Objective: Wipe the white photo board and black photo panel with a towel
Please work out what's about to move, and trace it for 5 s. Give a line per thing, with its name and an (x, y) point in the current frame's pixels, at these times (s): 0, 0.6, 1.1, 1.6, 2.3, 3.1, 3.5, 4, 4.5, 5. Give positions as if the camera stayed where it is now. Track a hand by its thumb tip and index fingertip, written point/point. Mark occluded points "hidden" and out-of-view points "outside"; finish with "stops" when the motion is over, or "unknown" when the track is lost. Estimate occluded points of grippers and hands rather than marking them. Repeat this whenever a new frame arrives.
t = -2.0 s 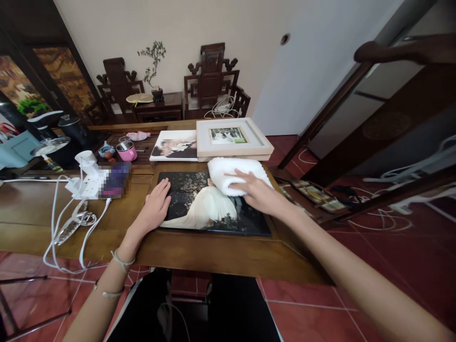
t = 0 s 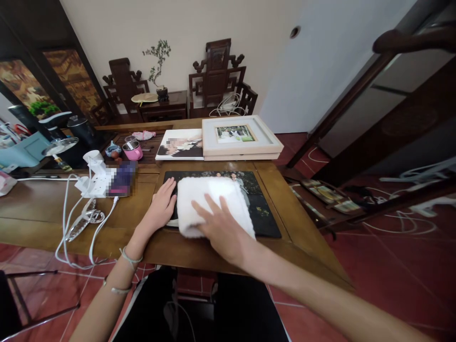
white fluffy towel: (214, 206) (211, 178) (230, 215) (245, 222) (267, 233) (260, 208) (247, 202) (249, 213) (229, 178) (237, 238)
right hand: (205, 229)/(191, 228) (211, 193)/(188, 189) (248, 240)/(216, 243) unknown

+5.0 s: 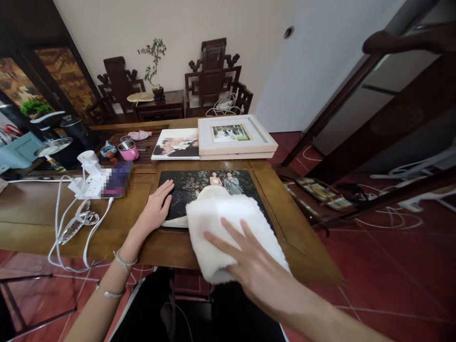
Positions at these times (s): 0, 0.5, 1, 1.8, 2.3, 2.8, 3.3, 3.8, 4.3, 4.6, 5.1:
white fluffy towel: (232, 237) (209, 170) (218, 236) (216, 232) (195, 194) (232, 196) (179, 172) (249, 201) (245, 184) (241, 174) (247, 220)
left hand: (172, 195)/(177, 185) (172, 196)/(177, 185) (172, 195)/(178, 185) (171, 195)/(176, 185) (163, 187)/(168, 175) (175, 196)/(179, 186) (174, 197)/(181, 192) unknown
right hand: (242, 262)/(221, 271) (211, 184)/(189, 180) (212, 263)/(203, 267) (207, 257)/(197, 262) (189, 212)/(176, 210) (242, 222)/(211, 216) (177, 183)/(159, 181) (266, 230)/(235, 228) (264, 205)/(235, 204) (256, 193)/(229, 191) (268, 247)/(236, 250)

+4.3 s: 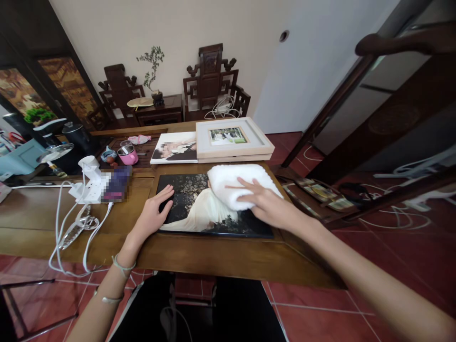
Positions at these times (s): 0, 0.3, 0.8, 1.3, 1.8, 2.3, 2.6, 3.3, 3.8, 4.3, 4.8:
white fluffy towel: (242, 186) (238, 177) (245, 223) (233, 194) (222, 193) (225, 218) (217, 214) (213, 239) (196, 176) (223, 226) (190, 218)
left hand: (173, 201)/(177, 191) (173, 200)/(177, 191) (174, 201)/(177, 192) (173, 200)/(177, 191) (173, 201)/(177, 191) (172, 200)/(176, 188) (171, 200)/(176, 188) (170, 200)/(177, 189) (170, 199)/(177, 189) (170, 200)/(176, 189) (154, 190)/(161, 178)
right hand: (262, 207)/(233, 207) (253, 196)/(227, 193) (266, 250)/(235, 253) (242, 218)/(213, 213) (229, 212)/(202, 209) (228, 241)/(206, 243) (223, 238)/(198, 238) (211, 268)/(197, 274) (195, 191)/(176, 185) (228, 255)/(206, 254) (185, 238)/(172, 240)

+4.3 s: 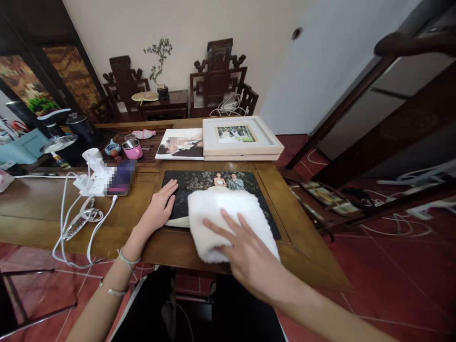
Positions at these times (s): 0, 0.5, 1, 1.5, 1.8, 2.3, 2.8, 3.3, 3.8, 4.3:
white fluffy towel: (229, 224) (196, 214) (243, 190) (186, 170) (241, 170) (260, 235) (247, 178) (253, 198) (252, 205) (232, 183)
left hand: (176, 195)/(182, 185) (161, 184)/(167, 173) (179, 198)/(180, 185) (179, 198)/(183, 189) (179, 198)/(182, 184) stops
right hand: (234, 253)/(210, 251) (190, 234)/(176, 236) (249, 214)/(221, 205) (185, 184)/(168, 181) (245, 186)/(222, 182) (281, 265)/(253, 271) (260, 198)/(233, 194) (275, 235)/(242, 234) (266, 233)/(234, 229) (241, 204)/(212, 199)

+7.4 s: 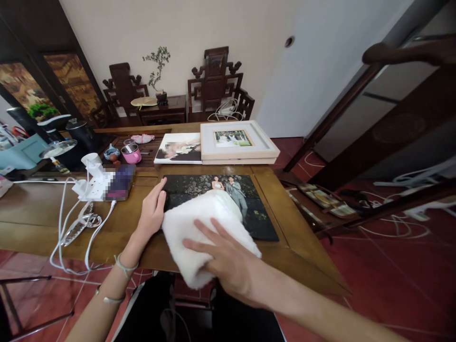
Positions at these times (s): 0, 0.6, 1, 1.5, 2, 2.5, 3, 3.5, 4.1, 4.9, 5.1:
white fluffy towel: (207, 236) (184, 176) (236, 175) (256, 226) (253, 204) (246, 195) (253, 219) (227, 179) (238, 235) (228, 241) (218, 209)
left hand: (165, 192)/(169, 179) (176, 202)/(181, 193) (179, 204)/(178, 188) (177, 204)/(180, 189) (178, 203)/(180, 189) (178, 204)/(181, 189) (179, 203)/(181, 189) (178, 204)/(182, 189) (178, 203)/(181, 189) (175, 201)/(179, 187) (174, 201)/(178, 188)
right hand: (220, 265)/(197, 272) (182, 186)/(164, 184) (241, 192)/(218, 187) (278, 254)/(249, 258) (266, 222)/(238, 220) (263, 218)/(235, 217) (272, 248)/(242, 250) (233, 197)/(209, 192) (251, 267)/(220, 265) (233, 270)/(214, 274) (222, 234)/(199, 230)

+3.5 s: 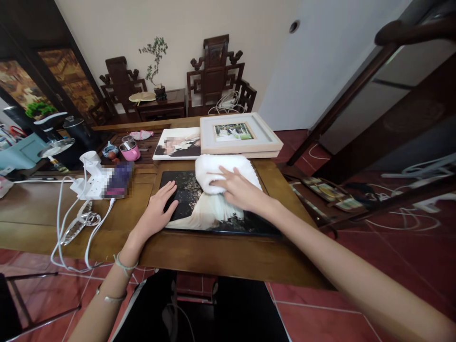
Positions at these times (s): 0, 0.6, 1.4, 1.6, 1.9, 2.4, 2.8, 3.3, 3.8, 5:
white fluffy towel: (227, 175) (239, 232) (228, 238) (218, 206) (207, 171) (220, 234) (200, 173) (217, 225) (197, 203) (239, 170)
left hand: (177, 201)/(181, 186) (177, 201)/(180, 186) (174, 198)/(178, 184) (173, 198)/(177, 185) (171, 199)/(177, 185) (171, 198)/(177, 185) (172, 199)/(178, 185) (171, 199)/(177, 185) (162, 189)/(168, 176) (178, 201)/(178, 189)
right hand: (233, 193)/(209, 189) (252, 264)/(221, 262) (234, 268)/(215, 272) (223, 231)/(199, 228) (205, 186)/(187, 179) (221, 262)/(201, 263) (197, 190)/(179, 184) (225, 251)/(202, 251) (195, 227)/(179, 230) (249, 187)/(224, 185)

